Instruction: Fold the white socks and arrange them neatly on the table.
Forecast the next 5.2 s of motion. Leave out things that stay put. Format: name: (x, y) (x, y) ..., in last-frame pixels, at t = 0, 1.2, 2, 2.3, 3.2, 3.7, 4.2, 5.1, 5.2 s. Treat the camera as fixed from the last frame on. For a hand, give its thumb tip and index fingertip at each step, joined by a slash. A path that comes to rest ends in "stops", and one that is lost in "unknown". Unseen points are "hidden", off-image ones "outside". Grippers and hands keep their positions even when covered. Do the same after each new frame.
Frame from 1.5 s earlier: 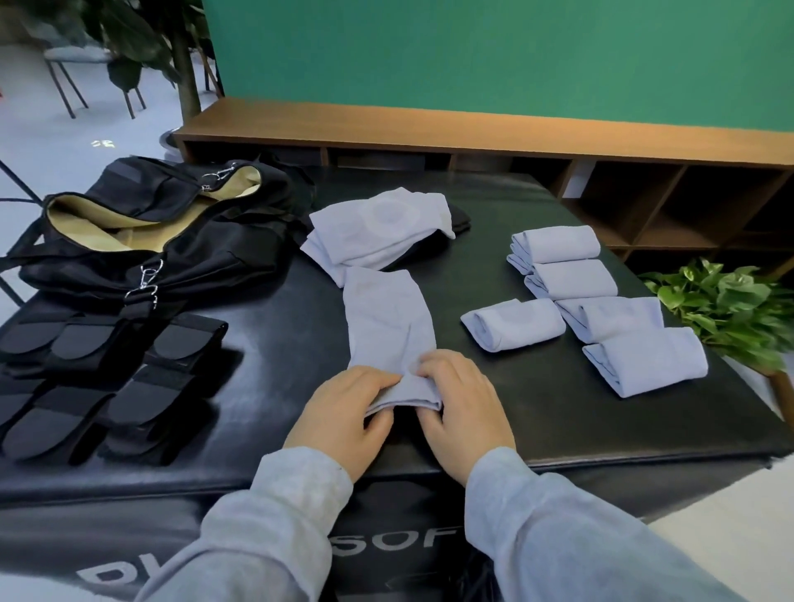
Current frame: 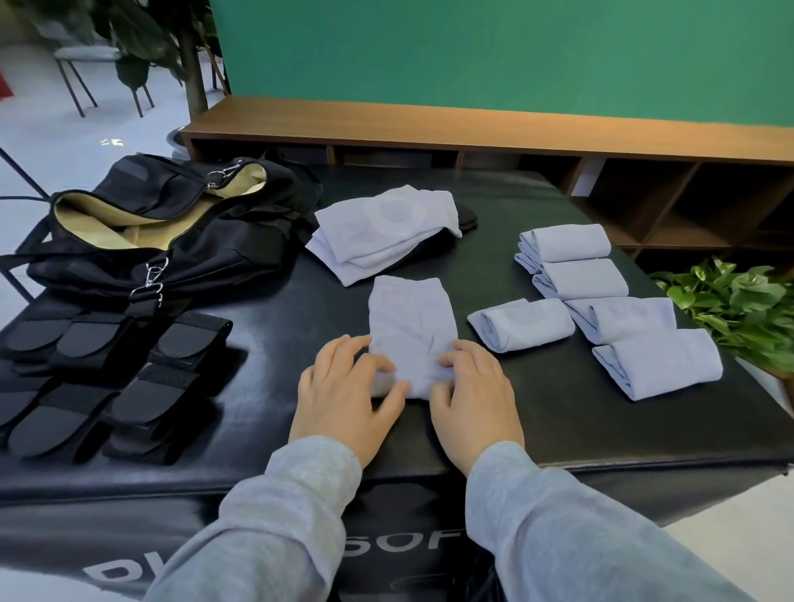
white sock: (412, 338) (388, 334) (379, 331) (378, 337) (407, 369) (408, 381) (405, 372) (399, 352) (396, 352)
left hand: (403, 378)/(392, 364) (406, 378)/(392, 361) (373, 367)/(375, 362) (371, 366)/(368, 368) (386, 377)/(390, 351) (415, 481)/(409, 403) (406, 442)/(389, 384) (368, 348)/(355, 348) (363, 350)/(350, 348)
right hand: (445, 375)/(437, 350) (447, 382)/(446, 355) (460, 347)/(471, 324) (453, 360)/(464, 327) (446, 402)/(433, 383) (463, 453)/(439, 411) (451, 408)/(440, 398) (442, 357)/(453, 370) (445, 360)/(454, 353)

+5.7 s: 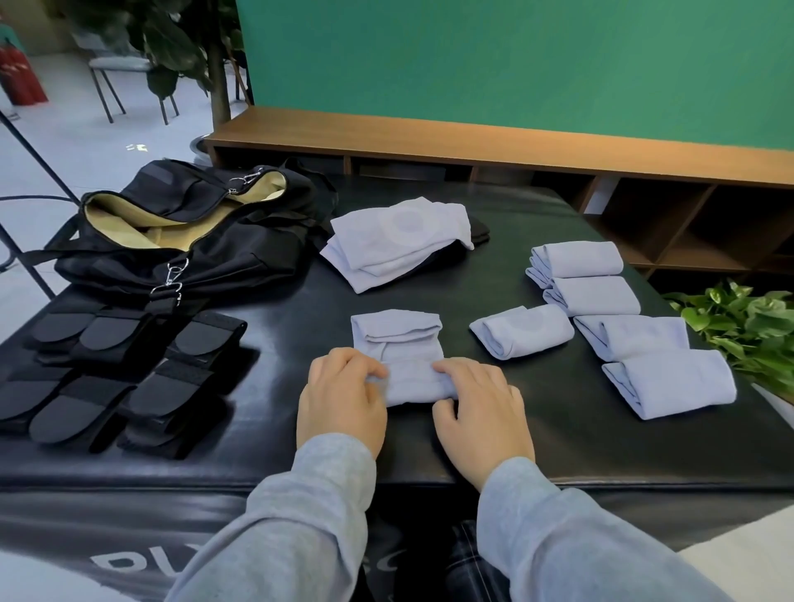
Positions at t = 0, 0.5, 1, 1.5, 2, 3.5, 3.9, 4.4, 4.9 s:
white sock: (402, 359) (413, 357) (417, 372) (420, 368) (418, 382) (417, 373) (422, 376) (434, 376) (469, 360)
left hand: (357, 385)/(381, 377) (414, 390)/(406, 365) (387, 370)/(382, 340) (399, 375)/(378, 331) (385, 350)/(377, 293) (384, 351)/(373, 330) (373, 358)/(385, 338) (392, 368)/(409, 349) (444, 398)/(453, 355)
right hand: (447, 393)/(430, 358) (455, 374)/(450, 383) (444, 398)/(452, 395) (449, 401)/(468, 409) (465, 410)/(454, 415) (461, 364)/(466, 396) (460, 369)/(465, 351) (449, 376)/(478, 336) (490, 355)/(504, 336)

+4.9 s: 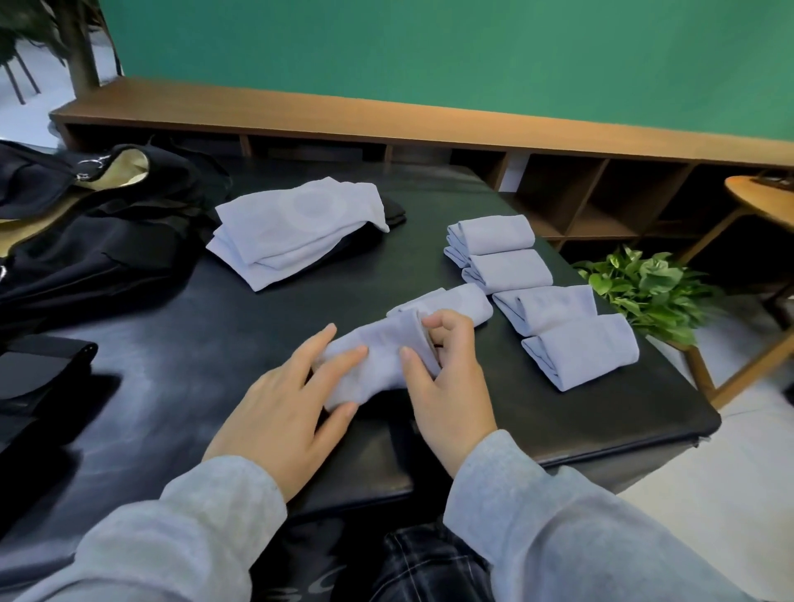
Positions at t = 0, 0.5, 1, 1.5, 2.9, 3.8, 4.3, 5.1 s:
white sock: (376, 357) (435, 325) (518, 246) (513, 257) stops
white sock: (301, 216) (301, 216) (301, 216) (301, 216) (302, 216) (320, 281) (315, 345) (302, 354)
left hand: (354, 404)/(363, 352) (404, 330)/(419, 289) (491, 261)/(504, 252) (492, 268)/(491, 247) (288, 262)/(299, 242) (274, 358)/(312, 335) (266, 422)/(287, 374) (271, 404)/(235, 345)
right hand: (402, 348)/(413, 325) (472, 310)/(482, 300) (552, 237)/(555, 229) (539, 251)/(530, 250) (403, 294)/(394, 292) (350, 367)/(344, 322) (357, 388)/(339, 377) (333, 397)/(349, 410)

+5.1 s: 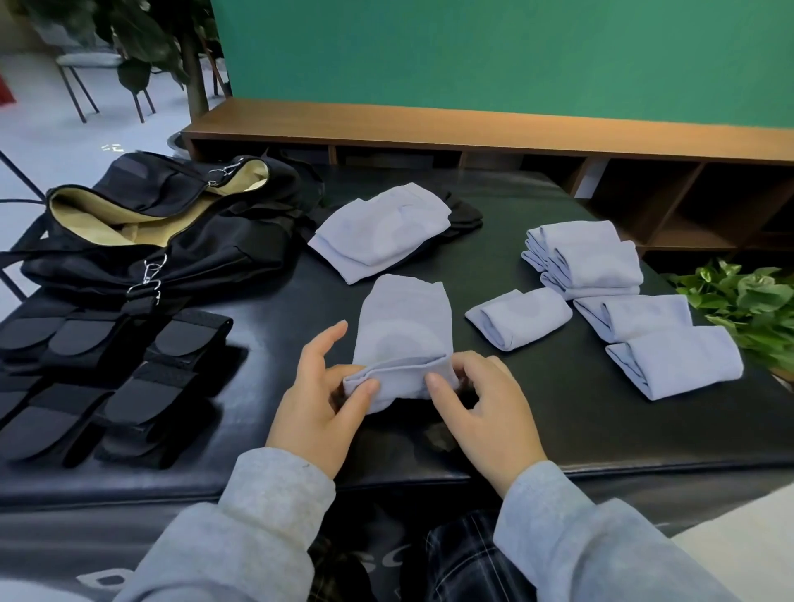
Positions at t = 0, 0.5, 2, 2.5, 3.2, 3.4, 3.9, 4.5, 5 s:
white sock: (402, 339) (407, 339) (373, 334) (382, 354) (401, 365) (402, 368) (411, 364) (408, 356) (401, 341)
rolled white sock: (519, 318) (519, 318) (521, 317) (501, 295) stops
left hand: (374, 380)/(353, 325) (369, 360)/(341, 315) (369, 370)/(365, 371) (364, 383)/(350, 395) (400, 385)/(377, 326) (404, 402)/(403, 381) (424, 417)/(417, 352) (412, 418)/(408, 379) (375, 358)/(361, 334)
right hand: (432, 379)/(442, 393) (442, 358)/(450, 372) (469, 356)/(496, 331) (489, 334)/(495, 319) (441, 398)/(456, 414) (447, 377)/(436, 364) (453, 428)/(427, 409) (446, 396)/(430, 375) (441, 348)/(443, 356)

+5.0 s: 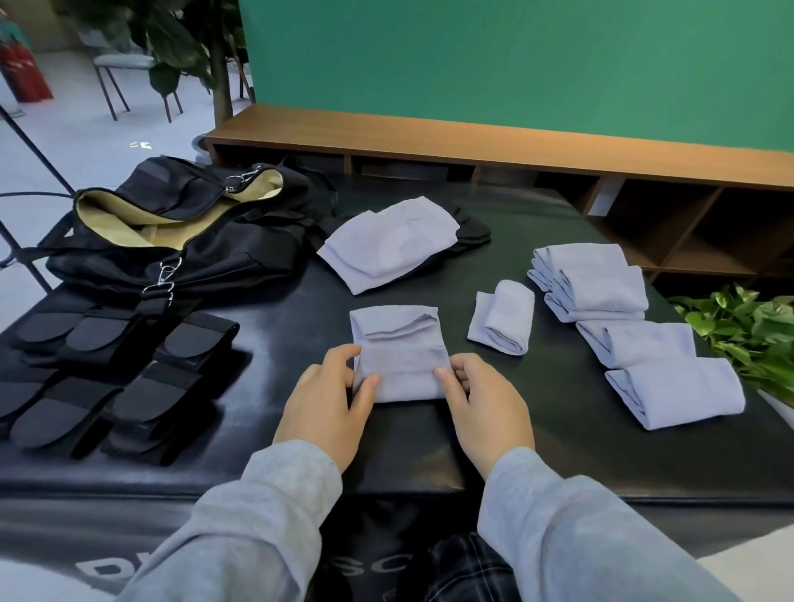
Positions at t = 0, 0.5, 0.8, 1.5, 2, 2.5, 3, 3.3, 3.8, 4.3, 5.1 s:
white sock: (399, 355) (401, 351) (402, 349) (404, 347) (403, 367) (402, 365) (402, 362) (401, 358) (413, 378) (502, 412) (533, 344)
left hand: (373, 371)/(362, 346) (366, 351)/(353, 343) (400, 383)/(389, 375) (375, 375)/(391, 359) (368, 358)/(367, 327) (362, 342)/(358, 321) (364, 357)/(367, 354) (386, 356)/(376, 348) (403, 382)/(393, 375) (484, 443)/(493, 436) (508, 376)/(533, 336)
right hand: (439, 364)/(441, 372) (442, 355)/(449, 361) (440, 376)/(434, 359) (432, 372)/(431, 369) (430, 360)/(433, 362) (430, 351)/(446, 374) (433, 372)/(434, 365) (427, 363)/(423, 341) (441, 378)/(434, 391) (551, 416)/(535, 403) (520, 357)/(511, 343)

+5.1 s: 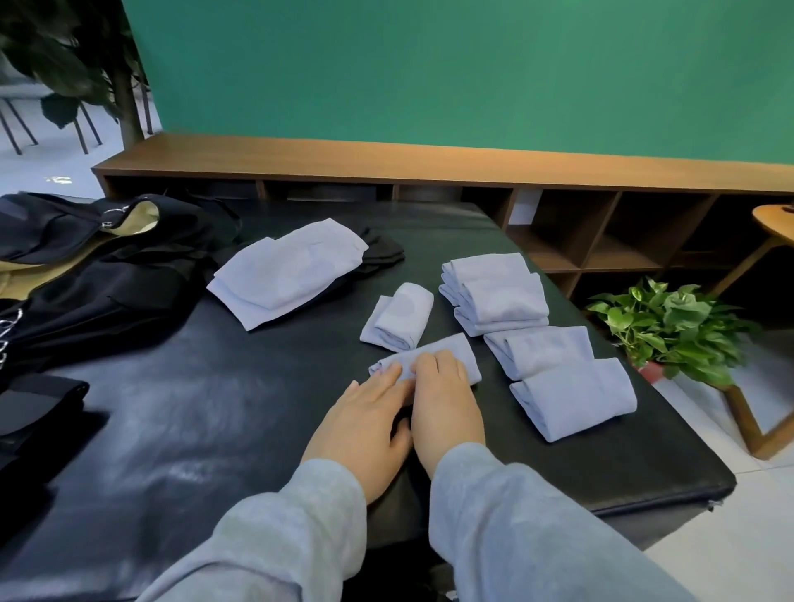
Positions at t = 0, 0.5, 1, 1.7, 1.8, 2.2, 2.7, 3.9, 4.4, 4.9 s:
white sock: (294, 264) (294, 264) (294, 264) (295, 265) (296, 267) (296, 332) (287, 363) (307, 357) (291, 358) (296, 359)
left hand: (406, 403)/(429, 357) (384, 384)/(393, 338) (329, 321)/(316, 285) (329, 312)/(302, 278) (323, 320)/(304, 284) (318, 393)/(311, 361) (298, 428)/(312, 396) (246, 415)/(268, 405) (267, 401)/(275, 417) (280, 406)/(276, 414)
right hand: (422, 379)/(413, 365) (403, 372)/(405, 366) (403, 376)/(406, 369) (405, 376)/(407, 370) (404, 376)/(407, 369) (406, 373)/(407, 360) (352, 416)/(339, 385) (250, 411)/(286, 372) (278, 391)/(286, 374) (297, 389)/(292, 379)

